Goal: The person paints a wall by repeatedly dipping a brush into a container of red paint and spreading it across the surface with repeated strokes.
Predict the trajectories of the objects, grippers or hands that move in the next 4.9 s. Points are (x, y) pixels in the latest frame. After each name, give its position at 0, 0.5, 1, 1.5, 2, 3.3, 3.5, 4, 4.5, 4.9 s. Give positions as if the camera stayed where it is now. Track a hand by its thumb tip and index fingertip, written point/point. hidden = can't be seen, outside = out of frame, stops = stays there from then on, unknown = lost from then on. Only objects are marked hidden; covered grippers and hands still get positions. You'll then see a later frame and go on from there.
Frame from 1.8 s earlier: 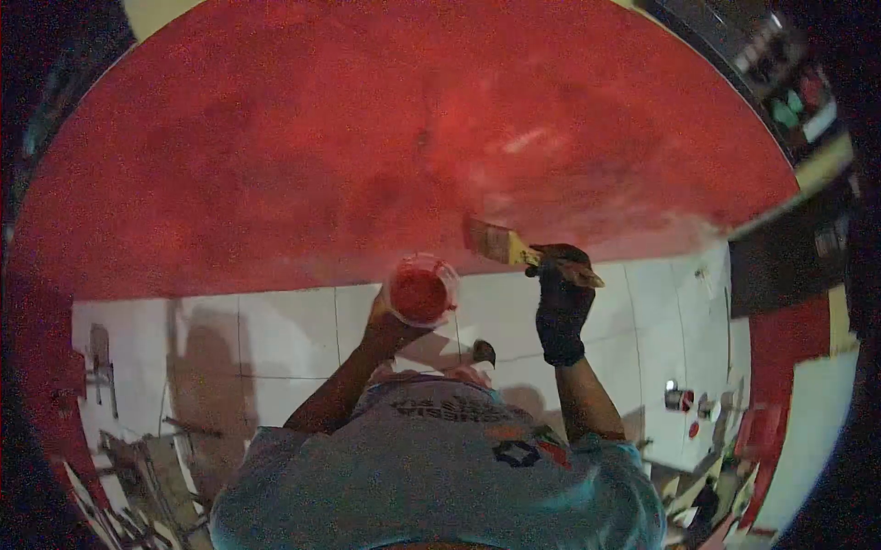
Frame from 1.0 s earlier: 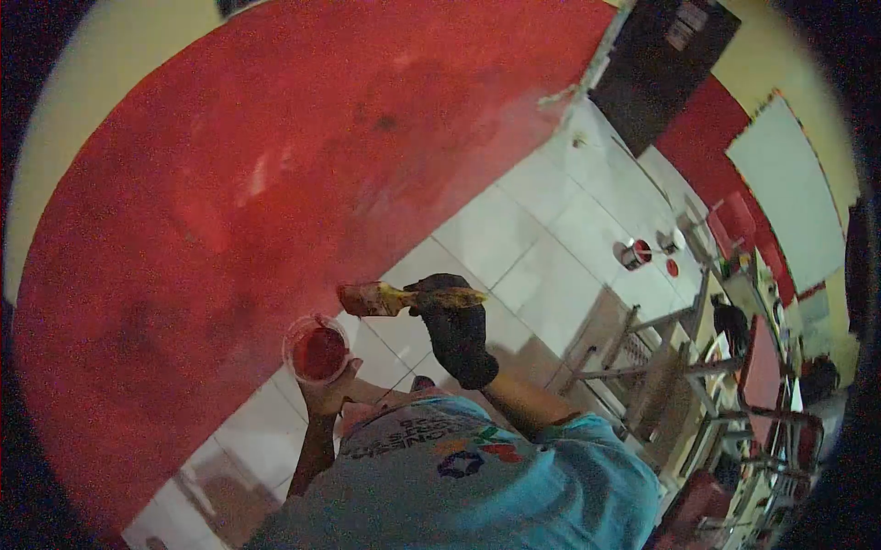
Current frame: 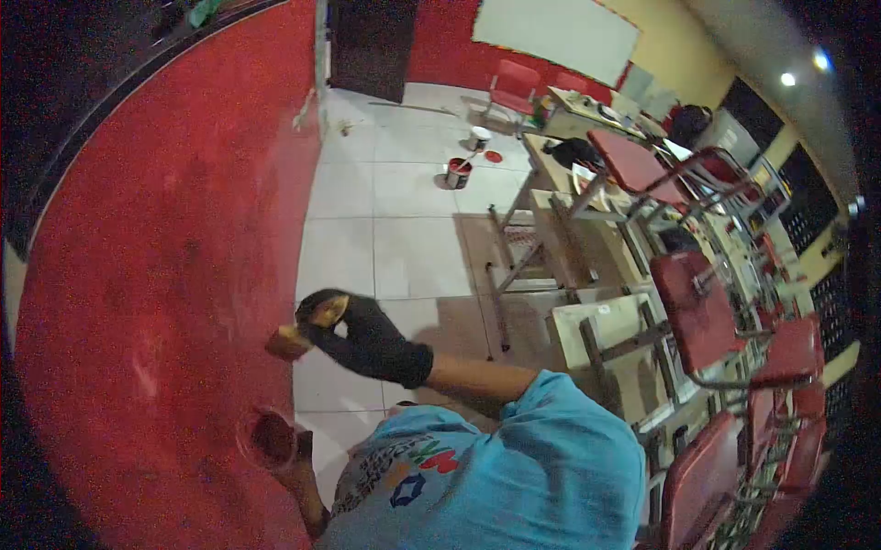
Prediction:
clear plastic cup of red paint: (268, 439) (252, 443) (264, 410) (270, 377) (262, 371) (250, 386) (251, 395) (227, 366) (216, 329) (233, 357)
yellow-handled paintbrush: (306, 330) (281, 340) (276, 284) (247, 291) (231, 339) (250, 315) (250, 331) (232, 302) (208, 246) (192, 252)
left hand: (297, 445)/(282, 422) (281, 441)/(279, 417) (293, 398)/(257, 393) (279, 366)/(254, 374) (286, 359)/(240, 368) (279, 376)/(222, 378) (279, 388)/(227, 388) (251, 349)/(206, 360) (235, 308)/(201, 338) (247, 330)/(218, 364)
right hand: (310, 331)/(310, 324) (283, 342)/(282, 328) (287, 272)/(285, 265) (252, 256)/(250, 250) (226, 336)/(217, 329) (261, 304)/(251, 290) (255, 314)/(250, 304) (241, 298)/(233, 286) (223, 251)/(220, 246) (206, 246)/(198, 246)

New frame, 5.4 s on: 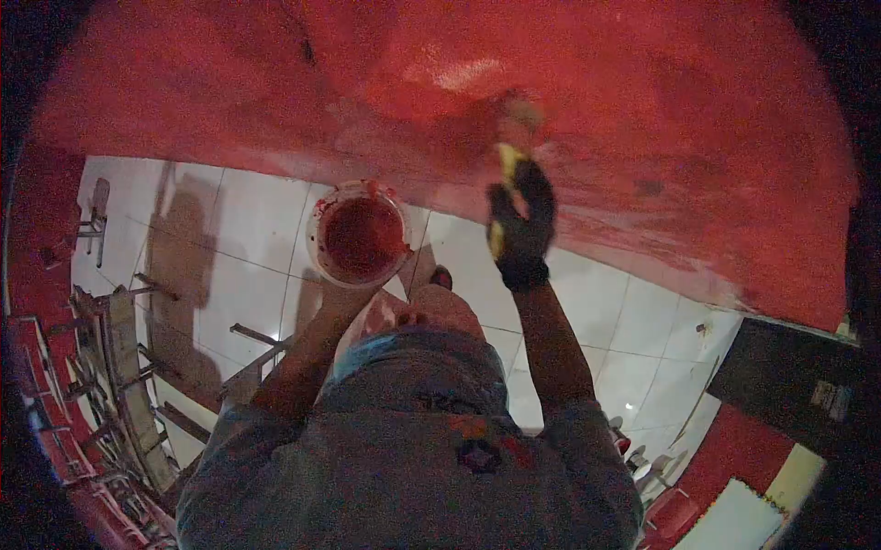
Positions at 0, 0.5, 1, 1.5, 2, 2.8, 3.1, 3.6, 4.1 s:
clear plastic cup of red paint: (359, 236) (340, 248) (350, 254) (357, 247) (453, 184) (418, 203) (418, 196) (415, 190) (409, 194)
yellow-handled paintbrush: (509, 161) (499, 149) (550, 166) (576, 171) (517, 238) (499, 199) (430, 184) (431, 167) (523, 165)
left hand: (404, 263)/(364, 210) (375, 260)/(348, 236) (382, 272)/(359, 224) (406, 270)/(372, 220) (466, 241)/(394, 156) (441, 230)/(394, 170) (437, 231)/(386, 169) (435, 225)/(385, 165) (433, 222)/(382, 167)
right hand: (496, 191)/(512, 171) (491, 183)/(497, 165) (535, 197)/(538, 187) (563, 198)/(577, 180) (506, 238)/(512, 223) (559, 174)/(569, 158) (448, 166)/(458, 152) (447, 147)/(458, 129) (537, 186)/(545, 170)

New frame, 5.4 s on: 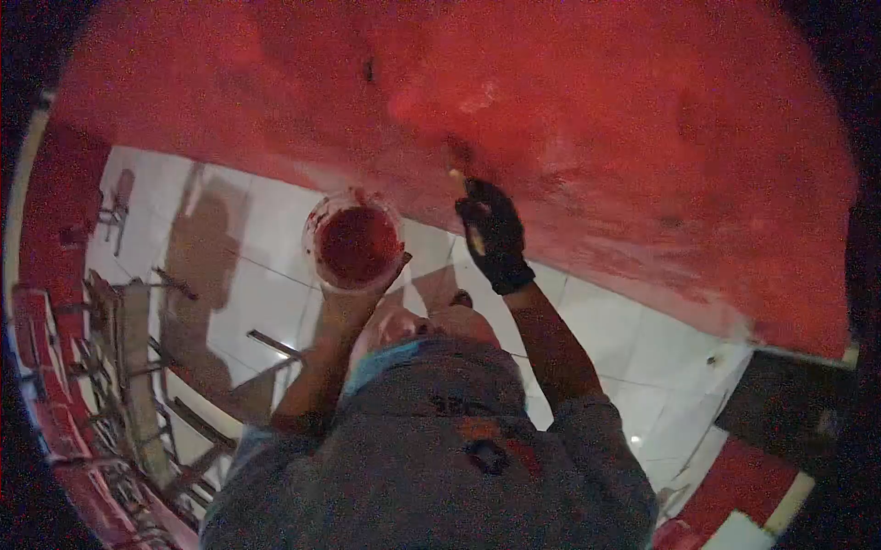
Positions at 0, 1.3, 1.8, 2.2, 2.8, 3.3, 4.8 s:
clear plastic cup of red paint: (354, 242) (344, 233) (344, 238) (343, 237) (348, 239) (348, 239) (369, 232)
yellow-handled paintbrush: (461, 181) (520, 166) (549, 180) (626, 199) (549, 156) (577, 153) (348, 219)
left hand: (409, 264)/(358, 215) (386, 270)/(337, 208) (389, 275)/(334, 214) (381, 264)/(351, 219) (388, 275)/(342, 211) (388, 274)/(347, 206) (394, 266)/(356, 202)
right hand: (460, 219)/(468, 192) (527, 190)/(530, 179) (542, 208)/(544, 196) (608, 224)/(617, 209) (525, 188)/(533, 172) (563, 190)/(567, 172) (351, 196)/(360, 191)

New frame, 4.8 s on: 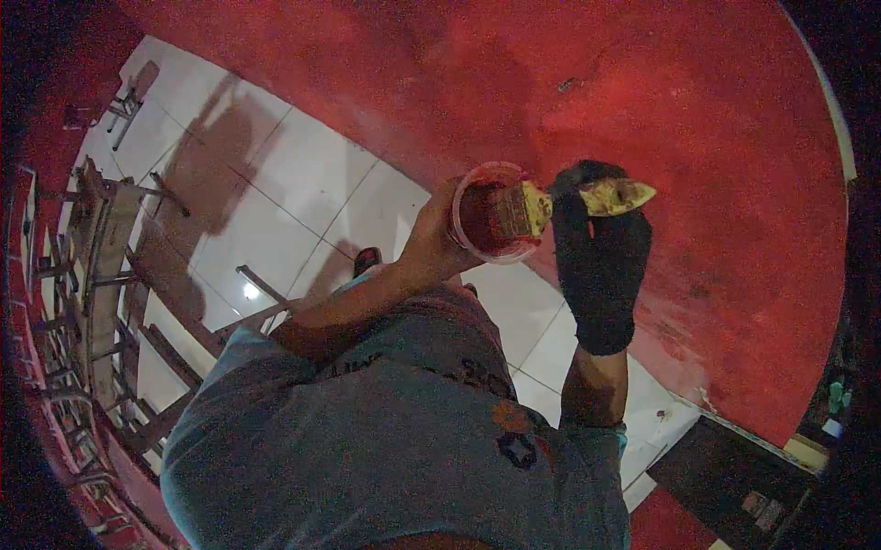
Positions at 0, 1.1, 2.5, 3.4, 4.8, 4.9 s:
clear plastic cup of red paint: (494, 213) (572, 170) (488, 173) (470, 165) (472, 172) (465, 175)
yellow-handled paintbrush: (546, 206) (638, 200) (765, 198) (757, 180) (576, 117) (576, 120)
left hand: (508, 254)/(491, 179) (585, 217)/(580, 133) (517, 230)/(481, 144) (490, 215)/(464, 158) (505, 224)/(465, 137) (498, 227)/(455, 139)
right hand: (564, 189)/(569, 187) (639, 222)/(645, 209) (746, 215)/(749, 206) (738, 203)/(744, 195) (572, 141)/(575, 133) (575, 147)/(576, 139)

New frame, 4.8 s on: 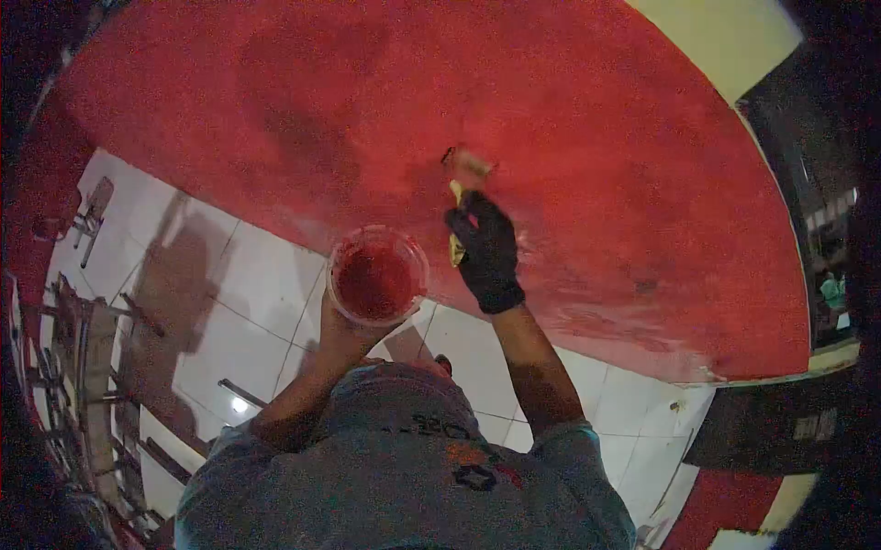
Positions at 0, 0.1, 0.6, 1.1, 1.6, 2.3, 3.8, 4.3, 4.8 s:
clear plastic cup of red paint: (377, 276) (370, 281) (373, 271) (379, 270) (377, 271) (441, 269) (450, 276) (481, 242) (467, 245)
yellow-handled paintbrush: (461, 194) (459, 199) (469, 225) (483, 204) (475, 230) (574, 236) (485, 255) (561, 234) (633, 276)
left hand: (416, 312)/(364, 249) (409, 316)/(355, 253) (411, 306)/(360, 245) (418, 310)/(366, 245) (415, 306)/(367, 249) (468, 310)/(423, 238) (464, 313)/(430, 244) (510, 279)/(496, 201) (471, 290)/(465, 224)
right hand: (462, 218)/(464, 209) (464, 224)/(464, 215) (477, 242)/(474, 239) (486, 227)/(487, 224) (477, 247)/(476, 241) (632, 246)/(620, 228) (501, 223)/(500, 229) (608, 221)/(589, 220) (664, 277)/(644, 270)

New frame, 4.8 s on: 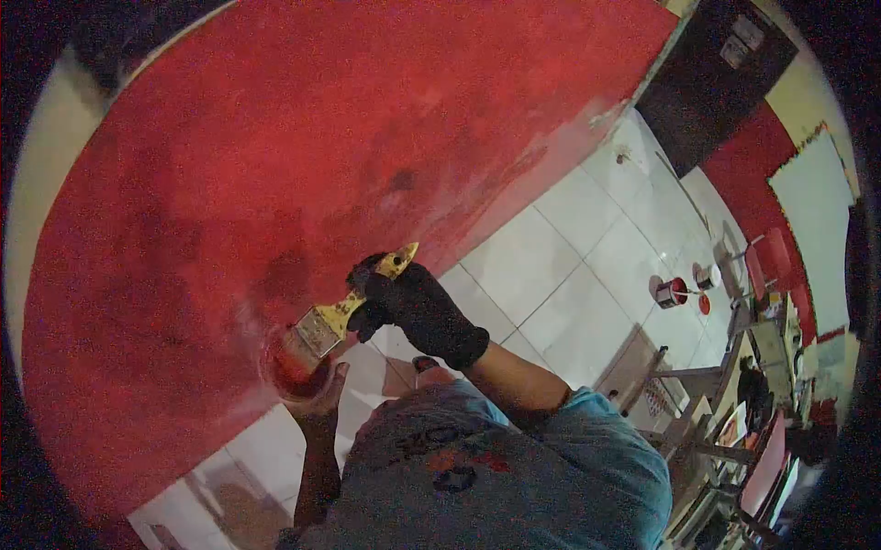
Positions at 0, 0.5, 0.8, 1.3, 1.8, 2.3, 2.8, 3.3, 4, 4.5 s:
clear plastic cup of red paint: (297, 362) (349, 326) (375, 297) (412, 220) (394, 242) (377, 262) (378, 256) (401, 245) (406, 234) (404, 237)
yellow-handled paintbrush: (341, 315) (412, 287) (434, 269) (500, 159) (493, 104) (501, 107) (486, 118) (475, 126) (430, 181) (399, 198)
left hand: (336, 374)/(280, 356) (407, 337)/(342, 299) (417, 313)/(361, 270) (450, 233)/(393, 208) (436, 240)/(375, 238) (411, 258)/(382, 248) (430, 249)/(375, 243) (444, 247)/(389, 234) (443, 237)/(389, 216) (398, 245)/(373, 233)
right hand: (365, 277)/(355, 283) (446, 261)/(430, 264) (457, 279)/(456, 254) (509, 180)/(509, 166) (493, 131)/(489, 106) (498, 140)/(501, 120) (489, 139)/(489, 124) (490, 146)/(483, 135) (436, 162)/(427, 145) (389, 177)/(393, 171)

